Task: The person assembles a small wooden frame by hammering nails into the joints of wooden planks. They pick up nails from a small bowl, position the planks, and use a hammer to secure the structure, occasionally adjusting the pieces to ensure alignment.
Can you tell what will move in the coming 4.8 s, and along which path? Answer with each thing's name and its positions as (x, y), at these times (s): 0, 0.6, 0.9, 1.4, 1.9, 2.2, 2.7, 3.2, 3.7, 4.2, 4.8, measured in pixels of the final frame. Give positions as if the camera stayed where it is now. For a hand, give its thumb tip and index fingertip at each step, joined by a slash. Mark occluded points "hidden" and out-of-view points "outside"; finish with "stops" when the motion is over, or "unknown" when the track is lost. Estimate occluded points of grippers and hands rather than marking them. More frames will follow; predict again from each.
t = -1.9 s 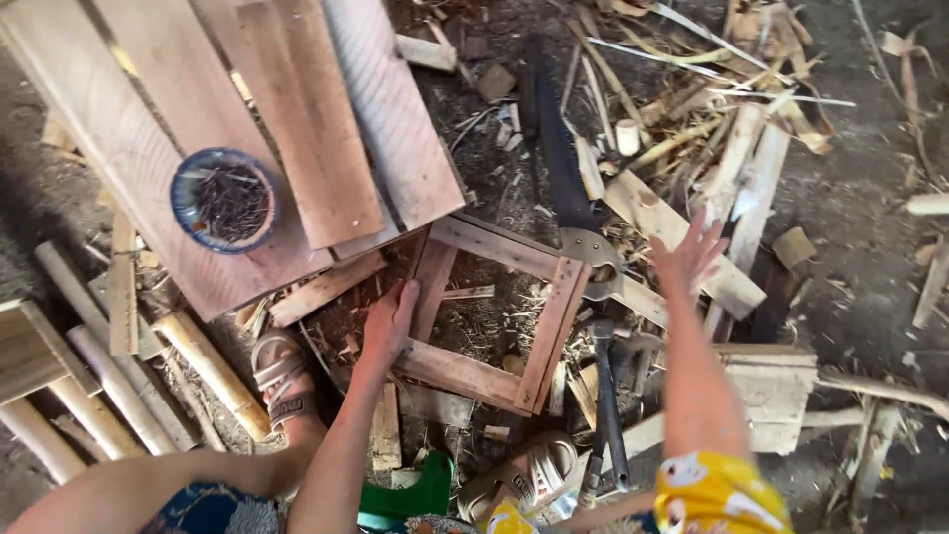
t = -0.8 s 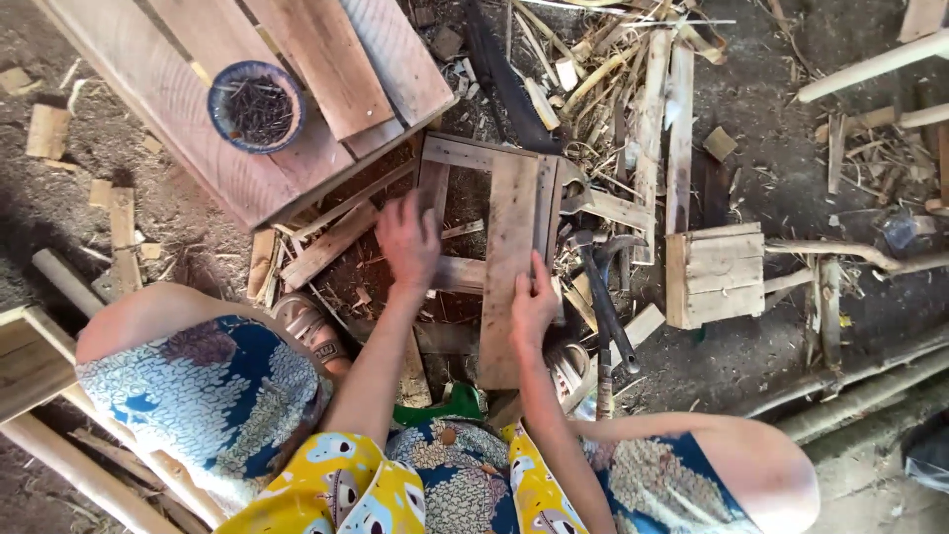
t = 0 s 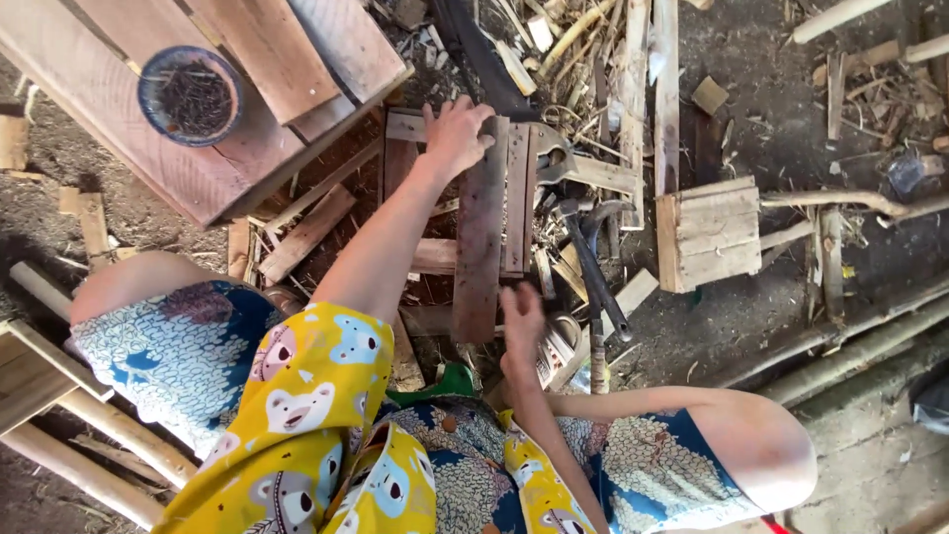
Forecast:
flat wooden plank: (480, 228) (490, 221) (486, 218) (486, 223) (488, 225) (484, 226) (484, 225) (485, 206) (487, 221) (484, 207) (528, 221)
left hand: (490, 142)/(490, 115) (494, 138)/(495, 105) (492, 135)/(494, 101) (493, 140)/(491, 106) (434, 122)/(464, 91) (442, 127)/(462, 106) (464, 131)/(468, 109) (486, 136)/(457, 100) (474, 121)/(488, 102) (462, 98)/(471, 81) (544, 233)/(549, 194)
right hand: (502, 291)/(521, 285) (497, 298)/(495, 288) (496, 295)/(494, 286) (498, 280)/(501, 273) (500, 282)/(498, 275) (497, 283)/(497, 275) (495, 282)/(496, 276) (483, 284)/(494, 260) (491, 290)/(490, 290) (513, 292)/(500, 289) (586, 272)/(635, 238)

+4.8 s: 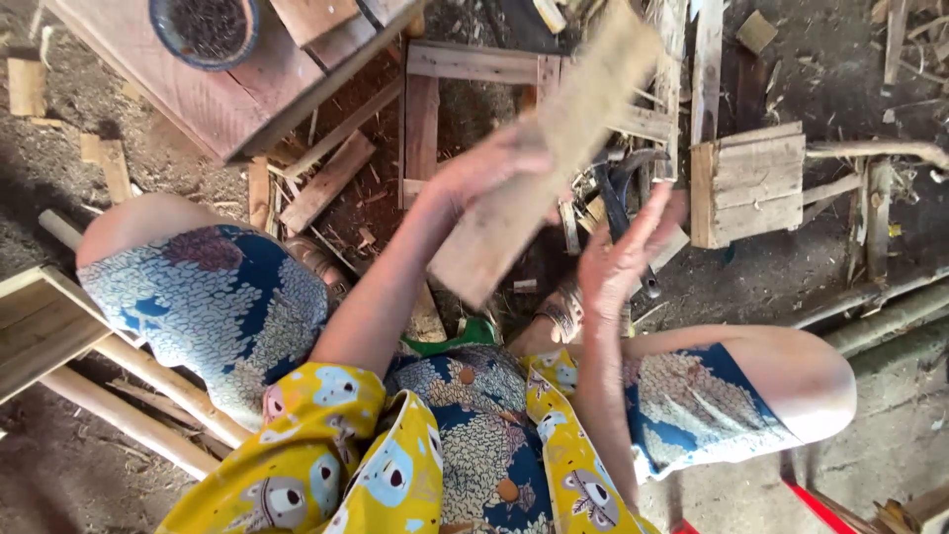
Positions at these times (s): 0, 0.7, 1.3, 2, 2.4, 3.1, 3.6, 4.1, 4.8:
flat wooden plank: (549, 153) (482, 177) (497, 162) (494, 160) (510, 123) (501, 144) stops
left hand: (566, 163)/(572, 126) (472, 25)/(478, 10) (474, 39)/(487, 29) (483, 34)/(493, 26) outside/(489, 31) (499, 30)/(500, 29) (502, 38)/(498, 31) (509, 34)/(505, 27) (506, 28)/(504, 21)
right hand: (606, 216)/(664, 175) (489, 233)/(484, 224) (499, 211)/(502, 227) (487, 219)/(488, 212) (502, 229)/(516, 204) (467, 225)/(513, 184) (461, 223)/(523, 188) (468, 223)/(547, 198) (477, 228)/(532, 209)

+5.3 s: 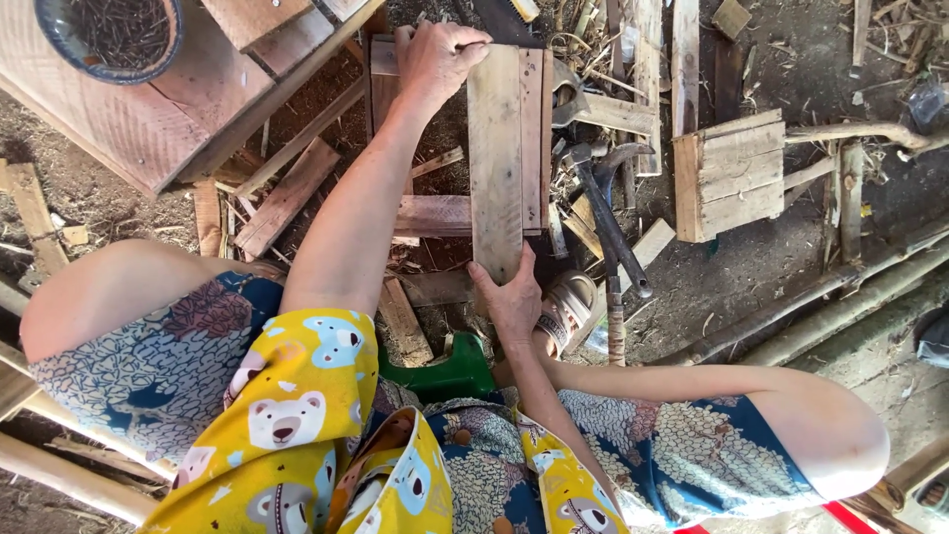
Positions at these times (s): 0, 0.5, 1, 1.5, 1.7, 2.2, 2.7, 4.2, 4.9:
square wooden frame: (457, 138) (457, 138) (457, 138) (457, 138) (457, 138) (457, 138) (457, 138) (457, 138) (462, 157)
left hand: (489, 46)/(488, 38) (487, 45)/(488, 36) (483, 45)/(481, 36) (485, 46)/(480, 39) (484, 47)/(480, 37) (485, 47)/(481, 37) (484, 44)/(480, 36) (451, 58)/(449, 6) (386, 167)/(360, 137)
right hand: (467, 265)/(523, 241) (467, 266)/(521, 243) (513, 257)/(519, 241) (515, 256)/(519, 240) (515, 257)/(518, 240) (516, 256)/(519, 240) (515, 254)/(517, 239) (528, 247)/(544, 225) (524, 244)/(534, 230)

